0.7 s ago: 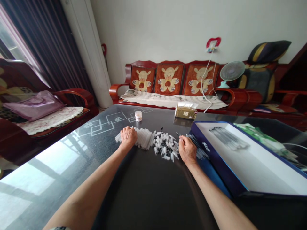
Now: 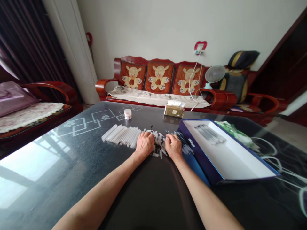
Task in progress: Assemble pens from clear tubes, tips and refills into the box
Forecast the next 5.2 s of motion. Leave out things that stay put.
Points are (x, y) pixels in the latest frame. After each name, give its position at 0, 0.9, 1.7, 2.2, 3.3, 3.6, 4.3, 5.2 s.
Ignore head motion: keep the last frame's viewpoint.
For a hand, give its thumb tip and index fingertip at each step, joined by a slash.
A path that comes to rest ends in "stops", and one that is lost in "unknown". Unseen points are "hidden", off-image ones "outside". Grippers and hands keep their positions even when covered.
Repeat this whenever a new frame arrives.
translucent pen tube: hidden hidden hidden hidden hidden hidden (197, 134) (166, 130)
left hand: (153, 137)/(153, 138) (153, 137)/(155, 137) (153, 137)/(154, 137) (153, 138)/(155, 138) (153, 138)/(154, 138) (153, 138)/(154, 138) (153, 138)/(154, 138) (160, 142)/(160, 133)
right hand: (167, 138)/(165, 136) (199, 127)/(197, 125) (203, 138)/(206, 140) (201, 142)/(203, 143) (200, 132)/(209, 132) unknown

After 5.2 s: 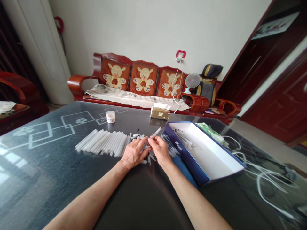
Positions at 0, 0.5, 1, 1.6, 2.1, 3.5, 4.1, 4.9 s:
translucent pen tube: (154, 134) (150, 136) (130, 143) stops
left hand: (148, 148)/(148, 137) (140, 142)/(143, 136) (144, 143)/(147, 139) stops
right hand: (149, 138)/(149, 138) (161, 131)/(160, 132) (148, 138)/(147, 142) (149, 139)/(148, 141) (149, 140)/(148, 140) (149, 140)/(148, 141) (153, 141)/(152, 140) (149, 142)/(147, 143)

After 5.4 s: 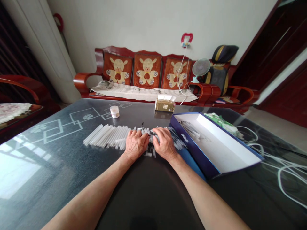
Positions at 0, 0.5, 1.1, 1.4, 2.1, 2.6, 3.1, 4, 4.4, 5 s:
translucent pen tube: (139, 134) (134, 132) (151, 127) (154, 131) (154, 131) (147, 138) (145, 129) (120, 127) hidden hidden
thin pen refill: (153, 134) (166, 130) hidden hidden hidden hidden hidden hidden hidden hidden
left hand: (148, 137)/(147, 136) (146, 135)/(151, 130) (142, 126)/(139, 125) (148, 133)/(148, 132) (152, 135)/(154, 135) (152, 137)/(151, 142) (145, 131)/(145, 131) (123, 127)/(122, 126) (118, 131)/(117, 129) (134, 138)/(134, 138)
right hand: (156, 136)/(153, 130) (171, 131)/(169, 130) (164, 127)/(162, 129) (164, 127)/(165, 127) (161, 126)/(158, 126) (165, 125)/(164, 125) (159, 132)/(160, 128) (157, 135)/(155, 136) stops

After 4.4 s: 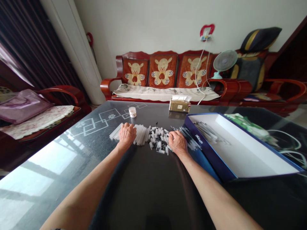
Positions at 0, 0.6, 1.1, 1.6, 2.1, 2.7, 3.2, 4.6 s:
left hand: (136, 129)/(134, 128) (149, 136)/(149, 136) (149, 137)/(149, 137) stops
right hand: (171, 135)/(169, 136) (171, 134)/(169, 136) (171, 134)/(168, 135) (171, 135)/(168, 135) (172, 134)/(169, 134) (173, 135)/(170, 133) (170, 134)/(167, 134) (202, 121)/(200, 122)

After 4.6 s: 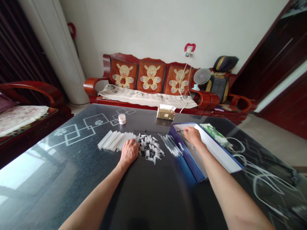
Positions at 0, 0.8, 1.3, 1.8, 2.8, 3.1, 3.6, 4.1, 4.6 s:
translucent pen tube: (183, 130) (171, 132) (149, 153) (141, 153) stops
left hand: (137, 146)/(138, 146) (138, 144)/(140, 142) (153, 137)/(155, 139) (154, 150)/(153, 151) stops
right hand: (184, 131)/(182, 132) (171, 138)/(170, 138) (149, 154)/(148, 155) (158, 146)/(156, 147) (157, 149)/(156, 149) (156, 150)/(155, 147) stops

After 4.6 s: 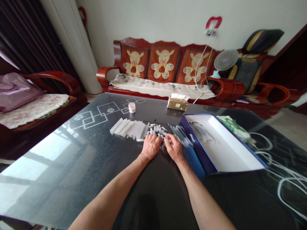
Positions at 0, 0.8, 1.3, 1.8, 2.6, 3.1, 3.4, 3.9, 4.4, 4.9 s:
translucent pen tube: (149, 139) (149, 140) (149, 140) (147, 140) (145, 142) (164, 136) (167, 135) (159, 140) (154, 141) (157, 141)
thin pen refill: hidden hidden (163, 137) (168, 137) (179, 131) hidden hidden hidden hidden hidden
left hand: (161, 140)/(161, 139) (161, 139)/(160, 138) (160, 139)/(159, 139) (161, 139)/(160, 137) (155, 142)/(159, 138) (168, 149)/(176, 147) (166, 154)/(172, 152) (153, 144)/(154, 142) (163, 140)/(160, 139) (162, 140)/(160, 146)
right hand: (166, 139)/(165, 136) (167, 138)/(165, 137) (166, 139)/(163, 136) (176, 136)/(173, 135) (182, 135)/(182, 133) (171, 129)/(167, 131) (171, 128)/(170, 130) (167, 136)/(169, 136) stops

